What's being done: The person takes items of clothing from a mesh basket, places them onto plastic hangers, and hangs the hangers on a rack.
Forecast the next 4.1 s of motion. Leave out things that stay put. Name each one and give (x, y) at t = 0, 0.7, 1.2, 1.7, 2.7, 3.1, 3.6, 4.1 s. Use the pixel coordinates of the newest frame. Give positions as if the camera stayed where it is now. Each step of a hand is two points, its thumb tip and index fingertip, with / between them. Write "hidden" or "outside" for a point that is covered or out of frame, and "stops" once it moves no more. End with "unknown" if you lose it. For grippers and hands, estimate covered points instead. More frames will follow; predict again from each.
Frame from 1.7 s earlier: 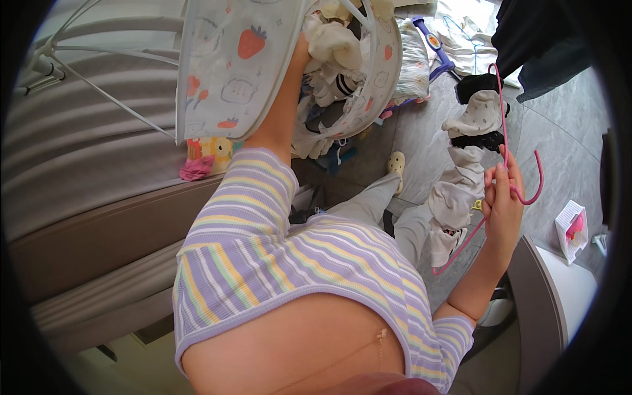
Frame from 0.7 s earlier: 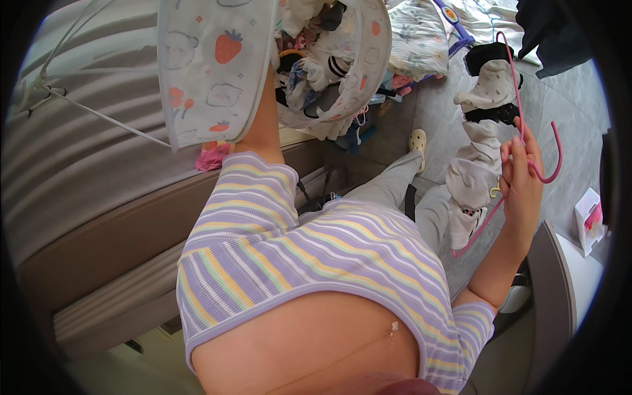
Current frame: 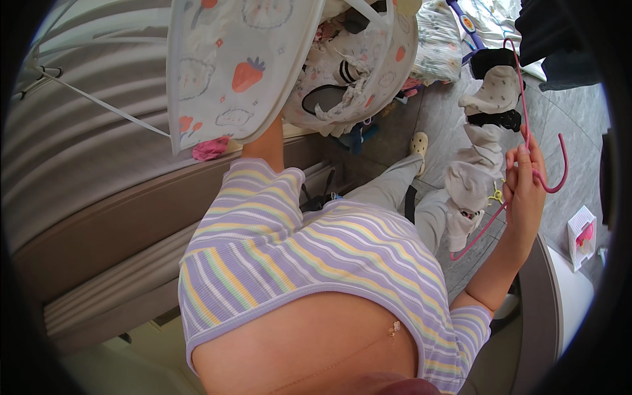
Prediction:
two-tier strawberry-print mesh basket: (291, 59) (281, 73) (285, 62) (279, 68) (284, 69) (278, 67) (298, 58) (291, 58)
left hand: (279, 59)/(276, 55) (335, 168)/(336, 143) (312, 56)/(290, 35) (303, 59)/(283, 40) (296, 60)/(283, 43) (334, 56)/(329, 36) (372, 60)/(373, 52) (340, 50)/(339, 42)

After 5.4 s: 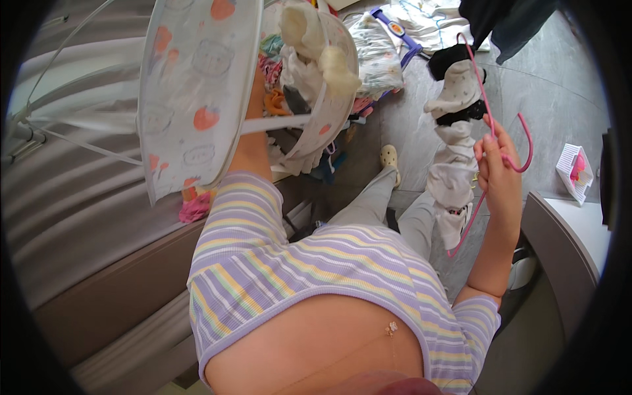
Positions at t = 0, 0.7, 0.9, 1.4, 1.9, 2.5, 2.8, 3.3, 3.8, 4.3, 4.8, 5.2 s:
pink hanger draped with socks: (471, 141) (467, 154) (465, 160) (476, 186) (474, 184) (485, 196) (483, 202) (474, 198) (461, 186) (448, 153) (448, 138) (420, 135)
white sock with small black logo: hidden (280, 128) (297, 139) (345, 212) (403, 169) (430, 115) (461, 122) (447, 132) hidden hidden hidden hidden
two-tier strawberry-print mesh basket: (247, 89) (238, 106) (238, 106) (238, 106) (238, 106) (238, 106) (238, 106) (238, 106) (238, 106) (238, 106) (244, 66) (266, 42)
left hand: (255, 67)/(250, 69) (248, 127)/(246, 119) (275, 136)/(284, 125) (346, 229)/(355, 213) (390, 166)/(405, 131) (397, 85)/(399, 70) (443, 108)/(436, 88) (439, 156)/(426, 117) (481, 192)/(469, 168) (437, 210)/(436, 193) (132, 122)/(133, 117) (178, 98)/(184, 99)
right hand: (489, 135)/(483, 117) (486, 136)/(481, 116) (487, 140)/(482, 118) (505, 151)/(495, 117) (512, 157)/(501, 123) (508, 162)/(497, 125) (505, 165)/(494, 129) (492, 159)/(480, 125) (508, 169)/(496, 129) (496, 145)/(486, 106) (499, 114)/(486, 81) (472, 118)/(461, 90)

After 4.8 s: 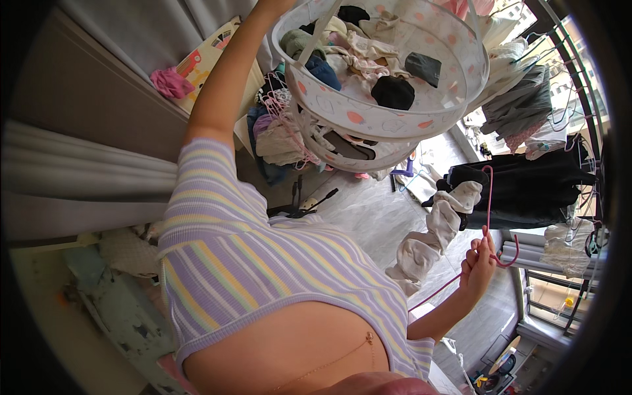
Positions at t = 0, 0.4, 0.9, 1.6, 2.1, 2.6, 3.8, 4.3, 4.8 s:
pink hanger draped with socks: (454, 235) (445, 225) (445, 217) (451, 231) (426, 262) (453, 308) (514, 329) (543, 318) (588, 275)
two-tier strawberry-print mesh basket: (380, 84) (378, 78) (372, 63) (382, 91) stops
left hand: outside (302, 18)/(297, 22) outside (237, 11)/(237, 10) (456, 222)/(482, 217) (478, 286)/(486, 285) (460, 217)/(469, 212) (458, 208)/(464, 202) (469, 220)/(473, 211)
right hand: (486, 239)/(485, 228) (477, 234)/(475, 223) (474, 219)/(473, 209) (483, 217)/(483, 206) (452, 251)/(460, 231) (450, 332)/(454, 318) (504, 352)/(503, 348) (545, 330)/(543, 329) (580, 287)/(577, 289)

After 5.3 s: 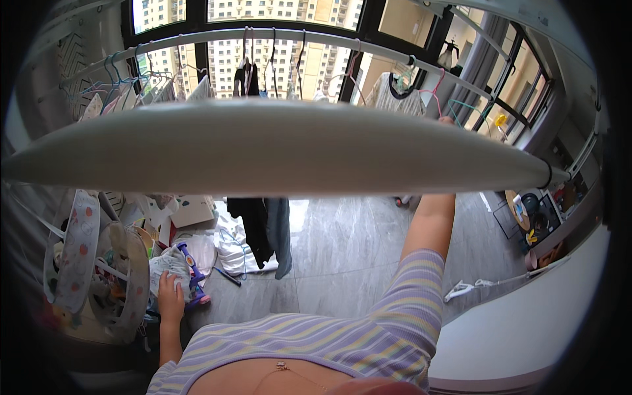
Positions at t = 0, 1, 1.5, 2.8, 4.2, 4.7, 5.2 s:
two-tier strawberry-print mesh basket: (97, 267) (97, 267) (93, 249) (100, 251) stops
left hand: (178, 286)/(174, 278) (39, 269)/(35, 266) (59, 267)/(61, 261) (52, 281)/(55, 279) (87, 308)/(88, 305) (66, 309)/(65, 306) unknown
right hand: (436, 120)/(437, 125) (87, 265)/(80, 256) (87, 222)/(85, 217) (239, 258)/(247, 256) (187, 362)/(189, 363) (186, 351)/(190, 349) (182, 337)/(185, 335)

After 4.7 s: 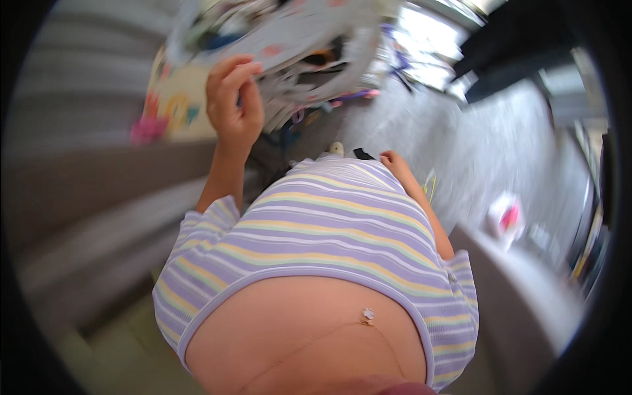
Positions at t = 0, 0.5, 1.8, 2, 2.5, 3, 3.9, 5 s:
thin gray hanger: hidden hidden hidden hidden (245, 101) (247, 132) (398, 139) (415, 133)
left hand: (245, 77)/(252, 68) (230, 243)/(227, 237) (150, 215)/(156, 210) (139, 217)/(143, 218) (107, 272)/(118, 278) (177, 144)/(167, 123) outside outside
right hand: (381, 156)/(381, 155) (365, 136)/(367, 135) (286, 72)/(286, 72) (271, 69)/(272, 69) (259, 115)/(257, 115) (326, 162)/(318, 158) (428, 145)/(419, 145) (447, 143)/(437, 144)

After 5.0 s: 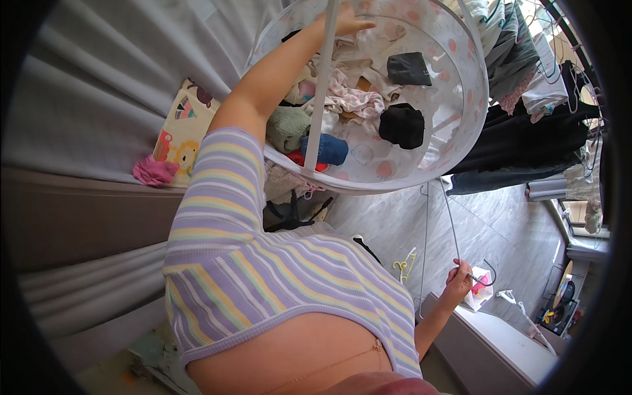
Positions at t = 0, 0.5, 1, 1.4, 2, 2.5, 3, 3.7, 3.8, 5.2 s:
thin gray hanger: (442, 252) (444, 252) (448, 244) (448, 248) (446, 246) (446, 243) (450, 249) (451, 254) (449, 255) (467, 250)
cream sock with dark lettering: (380, 36) (358, 22) (386, 55) (386, 79) (386, 79) hidden hidden hidden hidden hidden
cream sock: hidden hidden hidden hidden hidden hidden (342, 31) (353, 31) (390, 26) outside
left hand: (373, 29)/(358, 9) outside (383, 8)/(382, 17) (382, 50)/(376, 34) outside (324, 103)/(324, 95) outside (339, 28)/(351, 28) (366, 35)/(376, 34) outside
right hand: (466, 263)/(457, 262) (467, 260)/(457, 260) (472, 251)/(463, 251) (473, 255)/(464, 255) (470, 256)/(460, 255) (471, 252)/(461, 251) (472, 261)/(463, 260) (471, 272)/(461, 270) (469, 273)/(459, 271) (487, 263)/(477, 259)

